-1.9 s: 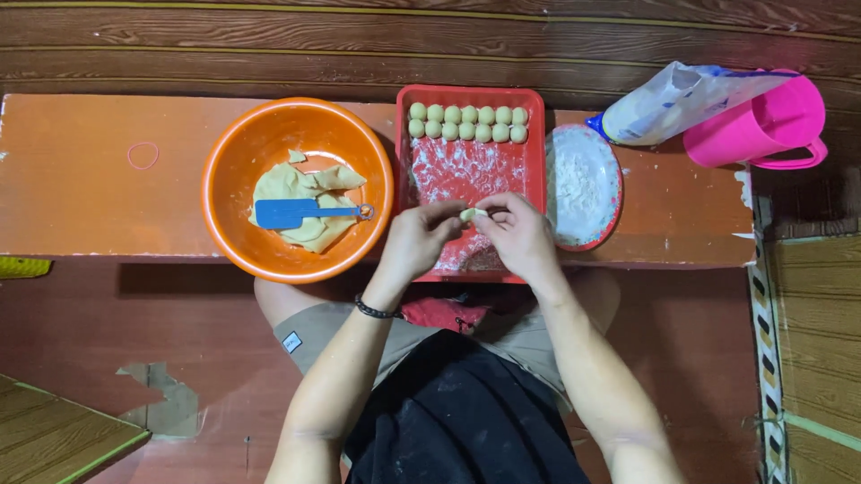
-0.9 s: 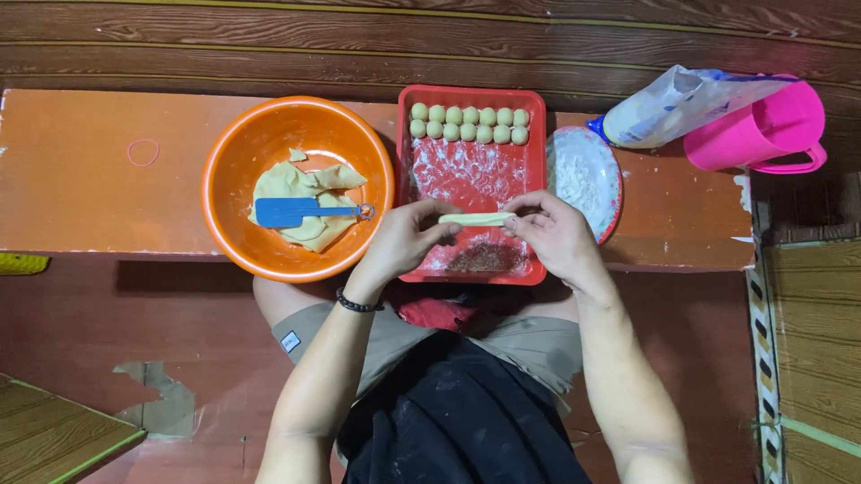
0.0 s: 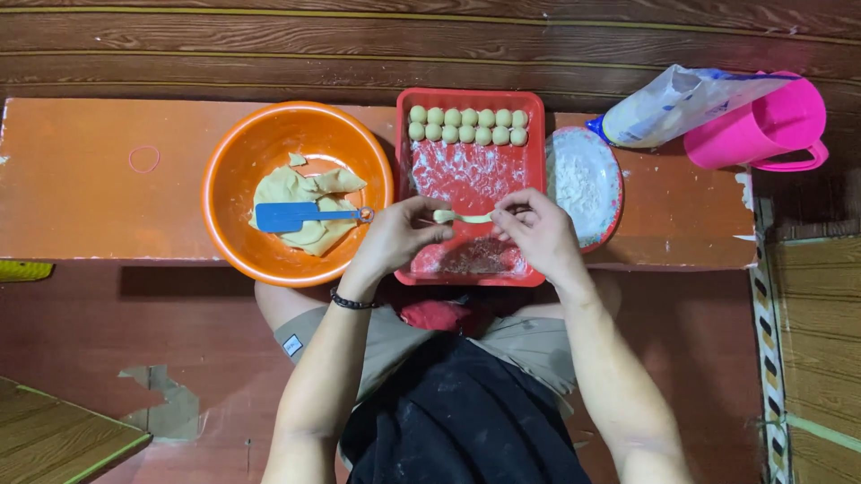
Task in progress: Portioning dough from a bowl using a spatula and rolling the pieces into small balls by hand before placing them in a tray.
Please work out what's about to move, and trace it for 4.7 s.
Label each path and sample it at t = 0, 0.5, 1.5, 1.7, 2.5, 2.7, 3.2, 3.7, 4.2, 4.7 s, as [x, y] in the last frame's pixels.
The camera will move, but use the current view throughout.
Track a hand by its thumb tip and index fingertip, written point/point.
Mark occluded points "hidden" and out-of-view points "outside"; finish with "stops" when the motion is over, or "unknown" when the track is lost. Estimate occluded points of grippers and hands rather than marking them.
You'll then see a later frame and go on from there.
small piece of pale dough: [465, 218] [478, 221] [479, 221] [476, 227] [473, 223] [480, 223] [468, 218] [466, 216] [485, 221] [496, 220]
left hand: [454, 233]/[448, 213] [463, 233]/[461, 229] [477, 236]/[477, 218] [486, 240]/[482, 218] [444, 227]/[446, 211] [438, 224]/[441, 212] [422, 220]/[427, 206] [432, 218]/[434, 202] [475, 234]/[478, 212] [478, 227]/[495, 226]
right hand: [498, 218]/[500, 205] [467, 230]/[474, 211] [494, 227]/[495, 206] [489, 236]/[488, 215] [512, 224]/[512, 209] [520, 220]/[520, 207] [525, 221]/[522, 203] [505, 220]/[505, 204] [475, 229]/[479, 207] [511, 209]/[504, 201]

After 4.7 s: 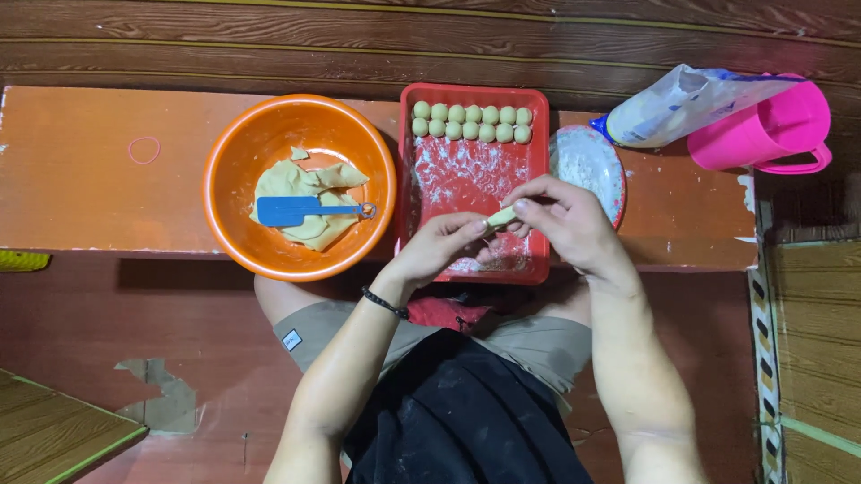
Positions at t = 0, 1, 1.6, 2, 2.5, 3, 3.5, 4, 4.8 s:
small piece of pale dough: [500, 216] [493, 225] [494, 226] [486, 218] [474, 199] [479, 201] [481, 213] [494, 221] [477, 209]
left hand: [482, 223]/[498, 222] [486, 239]/[492, 229] [474, 229]/[480, 226] [454, 222]/[456, 216] [427, 205]/[432, 192] [415, 193]/[413, 184] [474, 225]/[477, 212] [476, 216]/[477, 183] [456, 218]/[456, 200]
right hand: [516, 205]/[508, 197] [514, 219]/[507, 204] [493, 232]/[489, 207] [511, 223]/[502, 204] [535, 210]/[531, 195] [537, 205]/[537, 192] [488, 218]/[483, 197] [503, 208]/[491, 201] [524, 206]/[523, 190]

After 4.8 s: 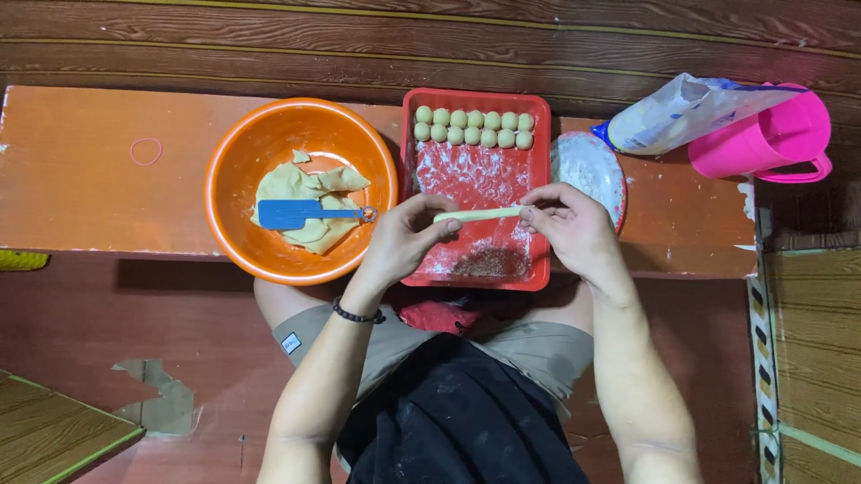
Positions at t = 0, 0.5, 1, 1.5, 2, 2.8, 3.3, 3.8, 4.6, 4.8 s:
left hand: [457, 223]/[458, 204] [436, 215]/[442, 199] [464, 220]/[458, 204] [469, 211]/[475, 196] [476, 222]/[483, 214] [446, 217]/[459, 200] [422, 202]/[423, 196] [467, 209]/[477, 176] [474, 222]/[476, 205] [460, 209]/[463, 201]
right hand: [526, 211]/[525, 195] [530, 215]/[529, 202] [502, 211]/[498, 196] [492, 210]/[486, 201] [504, 210]/[503, 202] [536, 216]/[537, 199] [532, 203]/[531, 189] [472, 210]/[477, 190] [510, 209]/[509, 188] [514, 210]/[510, 193]

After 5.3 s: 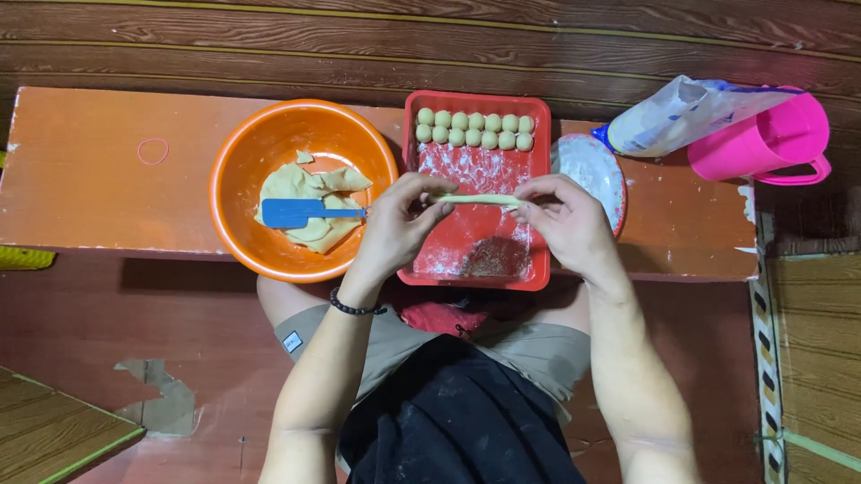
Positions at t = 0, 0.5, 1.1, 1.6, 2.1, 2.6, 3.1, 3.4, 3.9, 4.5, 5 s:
small piece of pale dough: [479, 199] [483, 198] [483, 206] [488, 211] [479, 209] [479, 215] [493, 214] [480, 202] [491, 207] [484, 222] [484, 212]
left hand: [454, 207]/[457, 184] [449, 204]/[450, 183] [475, 213]/[477, 183] [499, 241]/[495, 187] [483, 219]/[484, 193] [479, 224]/[479, 208] [457, 219]/[465, 204] [443, 203]/[445, 191] [474, 226]/[485, 202] [479, 231]/[482, 223] [464, 215]/[464, 206]
right hand: [521, 207]/[519, 189] [523, 201]/[524, 182] [492, 209]/[490, 191] [493, 205]/[492, 190] [496, 218]/[495, 196] [485, 223]/[485, 202] [526, 217]/[524, 201] [524, 208]/[525, 191] [488, 216]/[497, 195] [495, 222]/[495, 205] [518, 212]/[520, 196]

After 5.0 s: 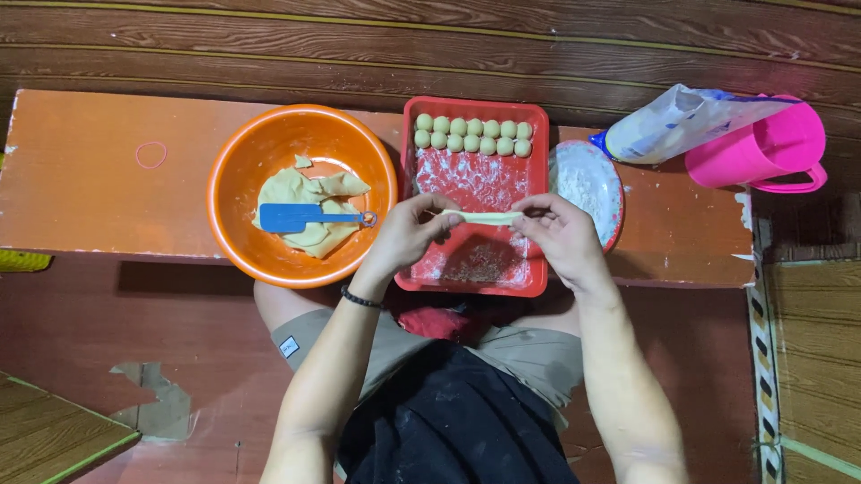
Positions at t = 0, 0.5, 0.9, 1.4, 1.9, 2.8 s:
left hand: [461, 221]/[461, 212] [441, 215]/[442, 203] [428, 204]/[430, 200] [477, 230]/[481, 210] [480, 218]/[492, 213] [473, 216]/[469, 205]
right hand: [516, 219]/[518, 202] [532, 217]/[534, 203] [533, 213]/[533, 203] [479, 222]/[483, 203] [500, 215]/[496, 198] [496, 223]/[500, 207]

